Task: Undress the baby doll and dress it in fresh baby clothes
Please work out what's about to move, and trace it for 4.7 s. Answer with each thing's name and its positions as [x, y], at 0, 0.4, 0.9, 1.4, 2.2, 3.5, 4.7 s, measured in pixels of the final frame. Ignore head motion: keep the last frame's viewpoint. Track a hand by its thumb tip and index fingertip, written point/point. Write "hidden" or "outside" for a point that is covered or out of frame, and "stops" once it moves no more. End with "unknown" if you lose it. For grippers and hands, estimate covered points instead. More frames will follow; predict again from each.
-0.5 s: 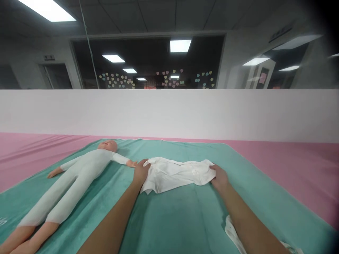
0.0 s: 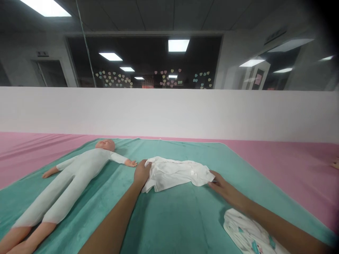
white long-sleeved baby shirt: [176, 174] [175, 174] [174, 173] [177, 171] [173, 177] [173, 185] [180, 181]
white patterned baby pants: [252, 237] [253, 236] [275, 214] stops
left hand: [150, 163]/[150, 162] [149, 164]/[150, 164] [147, 165]/[145, 159] [169, 190]/[170, 185] [138, 177]/[141, 179] [136, 164]/[136, 166] [141, 161]/[142, 158]

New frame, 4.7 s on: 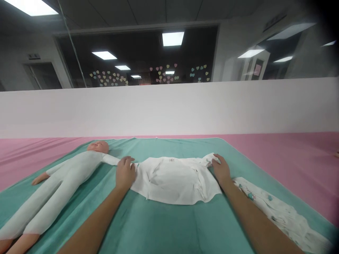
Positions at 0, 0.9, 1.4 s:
left hand: [133, 162]/[134, 159] [163, 201]/[169, 188] [157, 205]/[159, 196]
right hand: [213, 160]/[213, 155] [173, 192]/[171, 177] [178, 212]/[172, 191]

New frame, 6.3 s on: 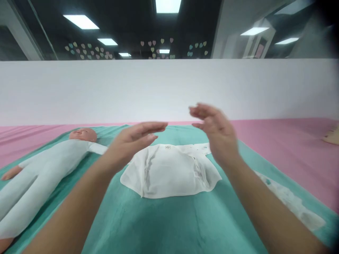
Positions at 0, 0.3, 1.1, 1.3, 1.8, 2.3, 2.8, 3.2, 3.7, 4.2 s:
left hand: [141, 141]/[146, 133] [125, 155]/[126, 151] [117, 154]/[120, 151] [115, 152]/[119, 146] [141, 157]/[143, 151] [151, 169]/[152, 156] [145, 167]/[152, 158] [148, 162]/[150, 158] [137, 157]/[133, 160] [127, 162]/[131, 158]
right hand: [211, 119]/[200, 103] [205, 150]/[209, 145] [216, 149]/[213, 147] [220, 149]/[217, 145] [204, 152]/[204, 146] [194, 169]/[196, 156] [195, 172]/[185, 166] [184, 160]/[182, 151] [181, 161]/[181, 152] [184, 160]/[183, 153]

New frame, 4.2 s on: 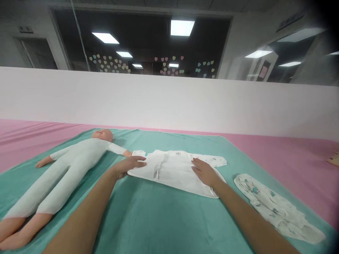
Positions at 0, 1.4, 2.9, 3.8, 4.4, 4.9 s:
white long-sleeved baby shirt: [175, 172] [183, 174] [185, 174] [188, 173] stops
left hand: [146, 162]/[146, 160] [159, 179]/[156, 184] [177, 181]/[170, 167] [172, 161]/[169, 155] [172, 161]/[171, 154] [173, 178]/[172, 168]

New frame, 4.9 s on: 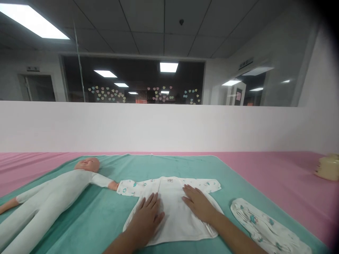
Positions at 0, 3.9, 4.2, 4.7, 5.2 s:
white long-sleeved baby shirt: [173, 208] [173, 208] [158, 212] [159, 209] [151, 210]
baby doll: [56, 193] [175, 188] [176, 189] [178, 188] [173, 191]
left hand: [163, 214]/[162, 200] [158, 195]/[159, 190] [153, 203]/[155, 194] [153, 191]/[152, 191] [149, 191]/[149, 191]

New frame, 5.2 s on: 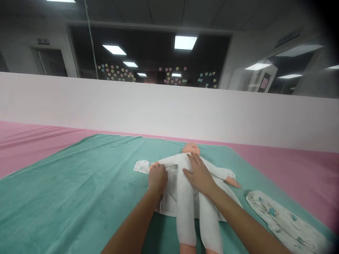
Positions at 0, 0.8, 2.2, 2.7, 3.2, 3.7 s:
white long-sleeved baby shirt: [172, 189] [177, 188] [179, 191] [178, 194] [177, 195] [178, 192]
baby doll: [190, 174] [198, 182] [205, 183] [206, 179] [205, 180] [204, 184]
left hand: [165, 171]/[164, 172] [156, 166]/[155, 164] [163, 169]/[165, 169] [161, 167]/[165, 168] [166, 167]/[169, 169] [165, 169]/[168, 166]
right hand: [186, 168]/[189, 155] [172, 159]/[174, 159] [174, 165]/[176, 164] [167, 172]/[173, 167] [168, 169]/[170, 168] [221, 168]/[218, 169]

